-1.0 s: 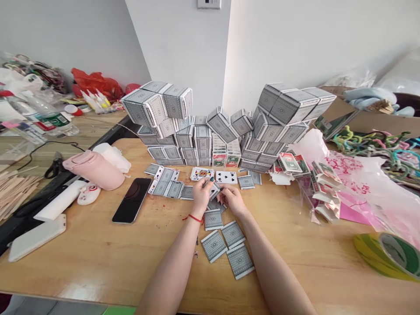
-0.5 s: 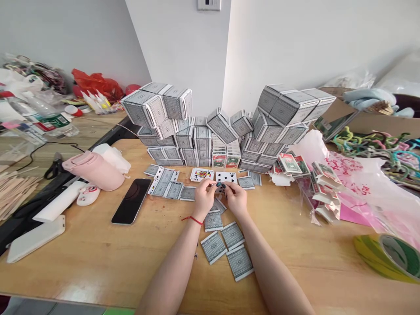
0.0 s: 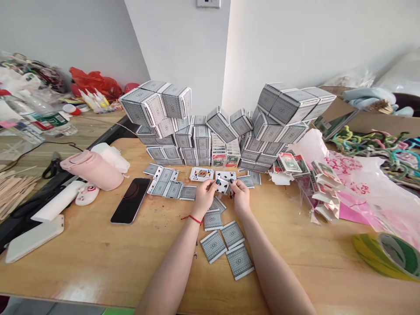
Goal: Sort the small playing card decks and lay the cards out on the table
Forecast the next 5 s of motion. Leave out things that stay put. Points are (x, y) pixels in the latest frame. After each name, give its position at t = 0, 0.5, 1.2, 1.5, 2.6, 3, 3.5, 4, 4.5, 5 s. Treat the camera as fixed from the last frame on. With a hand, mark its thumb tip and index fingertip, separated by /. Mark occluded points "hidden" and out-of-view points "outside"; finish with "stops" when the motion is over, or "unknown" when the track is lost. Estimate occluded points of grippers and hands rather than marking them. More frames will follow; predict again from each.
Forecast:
left hand: (218, 184)/(218, 185) (215, 184)/(212, 176) (214, 184)/(215, 177) (216, 185)/(218, 181) (209, 182)/(208, 177) (223, 193)/(223, 188) (222, 196)/(222, 197) stops
right hand: (231, 182)/(233, 190) (224, 184)/(223, 183) (224, 184)/(222, 184) (226, 182)/(222, 183) (234, 178)/(229, 180) (233, 179)/(232, 178) (230, 181)/(229, 178) (227, 181)/(227, 178) (224, 183)/(223, 179) (225, 184)/(224, 178)

